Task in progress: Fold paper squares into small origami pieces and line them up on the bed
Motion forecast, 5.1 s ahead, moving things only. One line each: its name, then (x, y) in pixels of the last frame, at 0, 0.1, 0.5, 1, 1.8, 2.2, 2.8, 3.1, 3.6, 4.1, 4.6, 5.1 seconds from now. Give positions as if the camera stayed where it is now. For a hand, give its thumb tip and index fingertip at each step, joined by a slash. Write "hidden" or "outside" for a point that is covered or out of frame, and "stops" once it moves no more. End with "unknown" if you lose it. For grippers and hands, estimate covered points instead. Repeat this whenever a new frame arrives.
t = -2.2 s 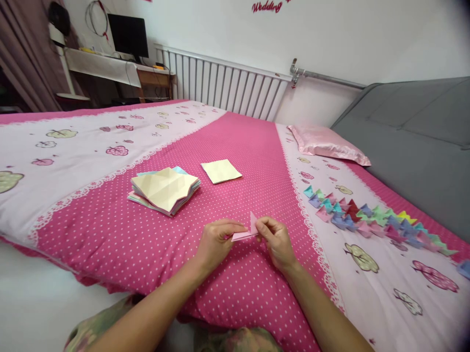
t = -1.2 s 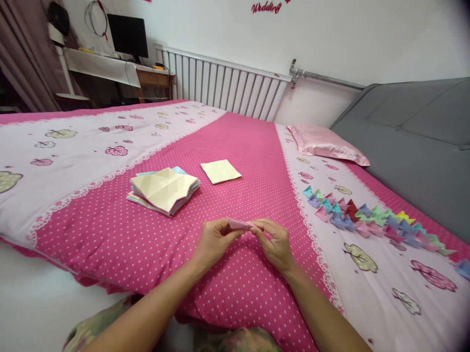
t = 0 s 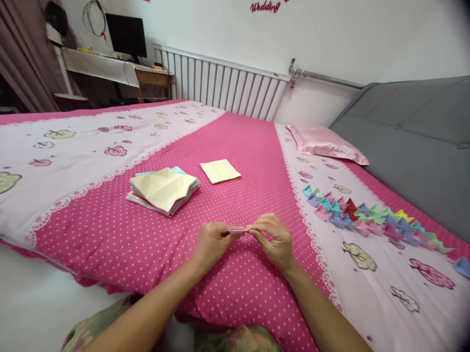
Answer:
pink origami paper: (239, 230) (239, 230) (239, 224) (240, 225) (245, 226) (245, 229) (244, 230) (245, 233) (244, 230) (244, 230) (248, 234) (252, 232)
right hand: (250, 232)/(246, 228) (251, 232)/(246, 229) (251, 230)/(254, 217) (257, 225)/(255, 224) (256, 226)/(252, 220) (251, 234)/(250, 226) (251, 234)/(248, 229) (251, 237)/(249, 231) (252, 239)/(250, 231) (251, 237)/(249, 229) (246, 235)/(245, 221) (250, 230)/(249, 223)

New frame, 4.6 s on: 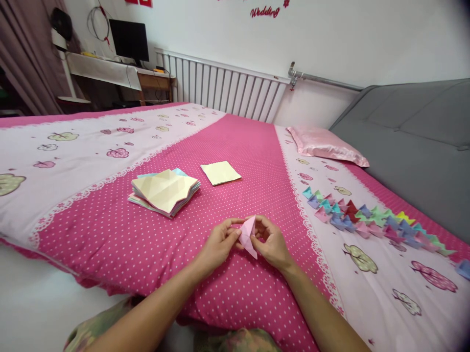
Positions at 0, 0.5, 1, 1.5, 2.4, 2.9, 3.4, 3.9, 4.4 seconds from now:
pink origami paper: (248, 236) (253, 233) (244, 233) (245, 233) (243, 235) (241, 239) stops
left hand: (246, 229)/(246, 226) (250, 234)/(250, 228) (242, 231)/(248, 217) (238, 233)/(245, 216) (244, 231)/(246, 230) (241, 242)/(242, 247) (237, 246)/(242, 235) (242, 249)/(241, 229) (243, 249)/(240, 230)
right hand: (246, 236)/(246, 223) (251, 231)/(250, 224) (251, 231)/(242, 222) (254, 231)/(243, 228) (247, 231)/(250, 220) (244, 238)/(242, 238) (244, 246)/(241, 233) (243, 246)/(240, 233) (242, 246)/(237, 245)

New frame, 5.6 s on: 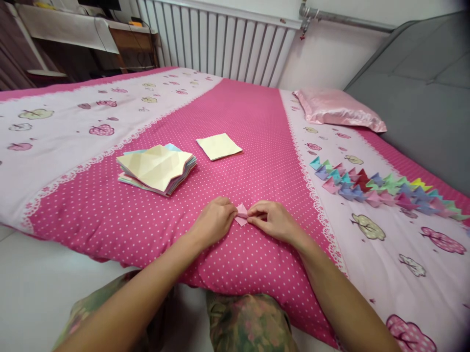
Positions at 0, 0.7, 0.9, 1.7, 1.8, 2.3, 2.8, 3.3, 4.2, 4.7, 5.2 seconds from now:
pink origami paper: (242, 214) (241, 215) (242, 216) (241, 215) (241, 215) (242, 214) (246, 202) (246, 209) (246, 212) (245, 208) (245, 217)
left hand: (237, 211)/(237, 217) (236, 208)/(233, 209) (237, 208)/(237, 211) (230, 209)/(235, 209) (227, 208)/(236, 209) (224, 213)/(239, 207) (243, 207)/(245, 211) (247, 212)/(250, 216) (247, 213)/(249, 205) (244, 212)/(247, 209) (246, 215)/(249, 215)
right hand: (249, 218)/(246, 219) (248, 213)/(243, 210) (247, 212)/(240, 208) (251, 215)/(240, 207) (253, 216)/(241, 207) (254, 218)/(241, 207) (251, 206)/(247, 206) (250, 212)/(245, 207) (250, 215)/(248, 213) (251, 213)/(248, 207) (249, 215)/(246, 216)

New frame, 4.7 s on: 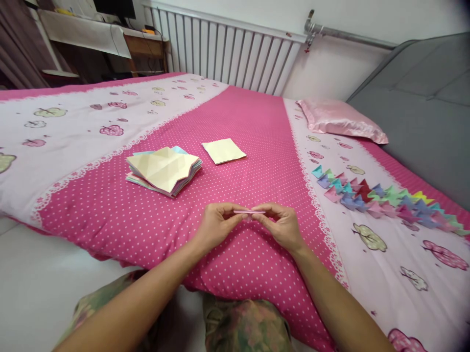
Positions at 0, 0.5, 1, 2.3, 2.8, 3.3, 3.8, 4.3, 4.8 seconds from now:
left hand: (247, 216)/(251, 213) (250, 218)/(253, 219) (247, 212)/(251, 214) (251, 225)/(255, 218) (243, 220)/(247, 202) (255, 217)/(260, 212) (257, 219)/(257, 221) (254, 224)/(249, 236) (253, 220)/(252, 221)
right hand: (254, 217)/(252, 211) (253, 219)/(250, 220) (258, 210)/(253, 210) (250, 223)/(246, 199) (249, 223)/(249, 199) (259, 215)/(250, 208) (255, 216)/(253, 208) (254, 215)/(255, 217) (253, 215)/(251, 210)

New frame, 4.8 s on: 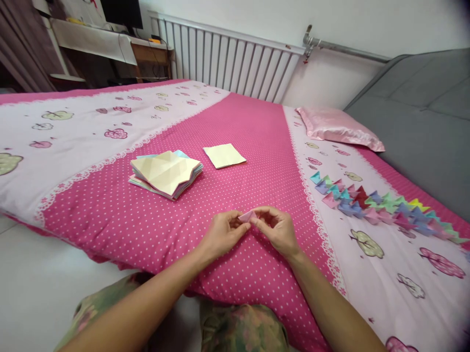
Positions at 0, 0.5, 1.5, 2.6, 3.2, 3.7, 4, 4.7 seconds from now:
pink origami paper: (247, 216) (246, 220) (246, 224) stops
left hand: (252, 224)/(252, 225) (244, 219)/(249, 219) (233, 216)/(236, 216) (242, 225)/(242, 225) (241, 223)/(242, 223) (243, 227)/(243, 227) (240, 226)/(239, 226) (240, 223)/(245, 222)
right hand: (253, 219)/(250, 214) (249, 224)/(247, 221) (257, 229)/(250, 228) (258, 226)/(251, 221) (252, 224)/(252, 227) (251, 231)/(249, 232) (251, 230)/(249, 232) (252, 227)/(249, 222)

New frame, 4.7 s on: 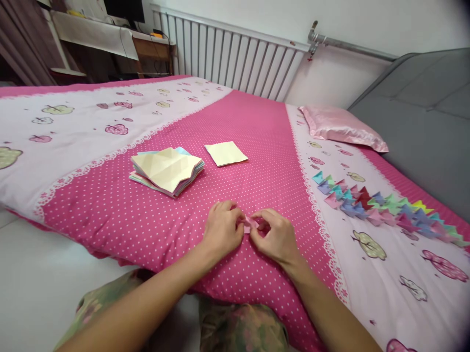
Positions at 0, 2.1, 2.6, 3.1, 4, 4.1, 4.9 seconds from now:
pink origami paper: (249, 225) (467, 244) (458, 239) (457, 246) stops
right hand: (253, 226)/(251, 221) outside outside (468, 270)/outside (353, 282)/(371, 275) (354, 282)/(371, 275) (357, 281)/(371, 272)

